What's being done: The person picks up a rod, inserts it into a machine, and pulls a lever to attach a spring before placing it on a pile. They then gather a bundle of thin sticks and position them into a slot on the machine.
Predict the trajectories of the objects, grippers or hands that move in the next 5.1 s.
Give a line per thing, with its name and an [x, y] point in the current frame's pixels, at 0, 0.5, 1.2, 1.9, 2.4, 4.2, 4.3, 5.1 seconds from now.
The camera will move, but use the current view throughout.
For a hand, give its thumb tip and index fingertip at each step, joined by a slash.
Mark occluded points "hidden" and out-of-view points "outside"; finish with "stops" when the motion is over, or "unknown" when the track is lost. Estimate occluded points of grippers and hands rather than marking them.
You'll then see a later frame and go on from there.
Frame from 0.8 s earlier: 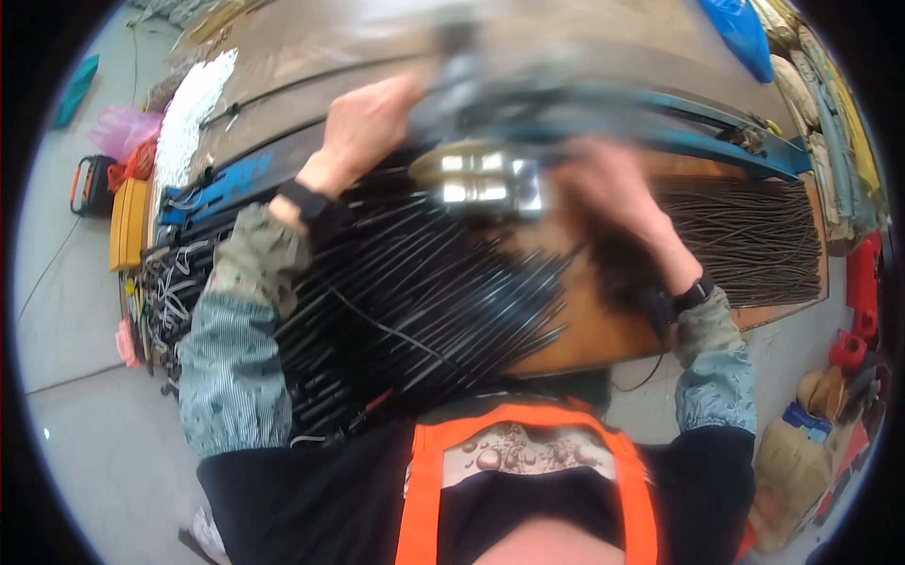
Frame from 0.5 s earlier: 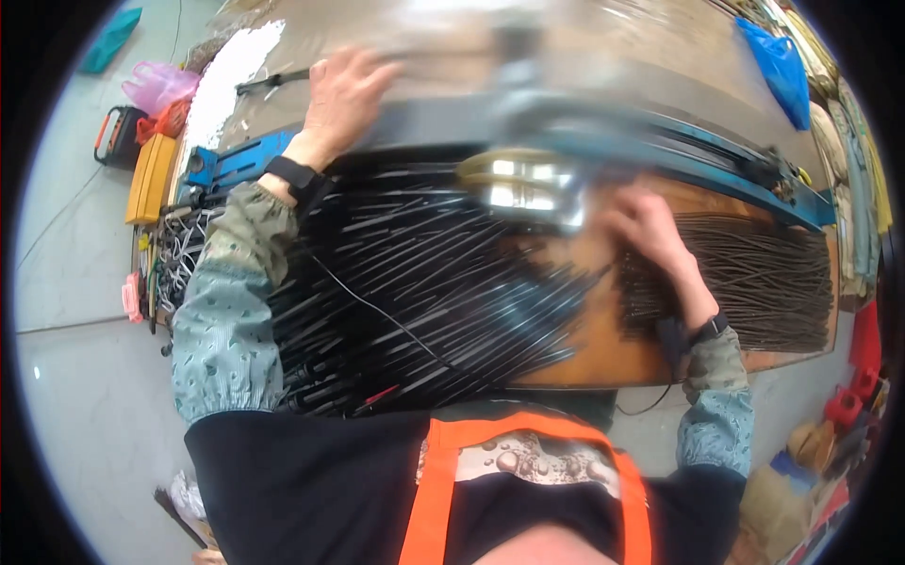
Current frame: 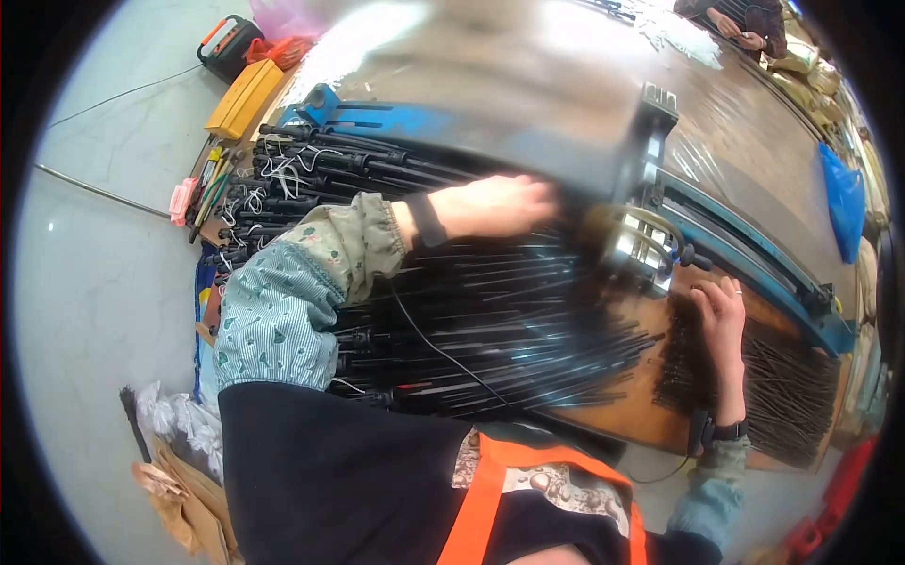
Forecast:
black umbrella shaft rod: hidden [560, 251] [670, 247] [688, 206] [701, 194] [483, 37] [473, 39] [502, 99]
long thin dark spring: hidden [663, 303] [727, 296] hidden hidden hidden hidden hidden
left hand: [531, 221]/[545, 211] [580, 270]/[610, 260] [667, 264]/[696, 262] [702, 236]/[721, 238] [697, 213]/[722, 216] [471, 45]/[473, 28] [460, 50]/[461, 33] [569, 127]/[573, 120]
right hand: [693, 296]/[698, 290] [679, 311]/[679, 309] [720, 310]/[743, 296] [787, 302]/[800, 296] [753, 293]/[763, 284] [633, 128]/[630, 114] [629, 125]/[625, 112] [758, 214]/[758, 217]

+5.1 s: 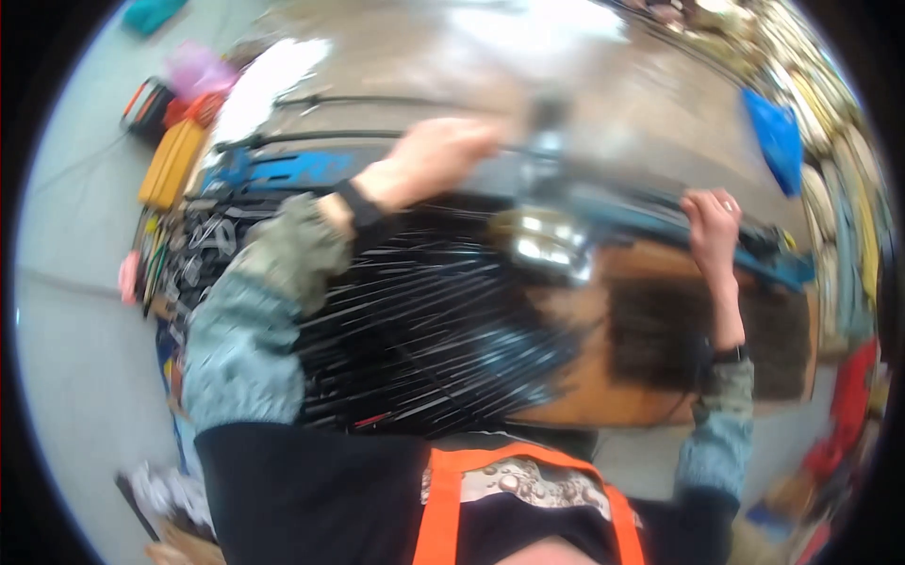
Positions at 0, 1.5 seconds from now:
black umbrella shaft rod: [403, 136] [449, 134]
left hand: [474, 151]/[478, 143] [509, 137]/[502, 134]
right hand: [687, 198]/[689, 200] [621, 245]/[624, 231]

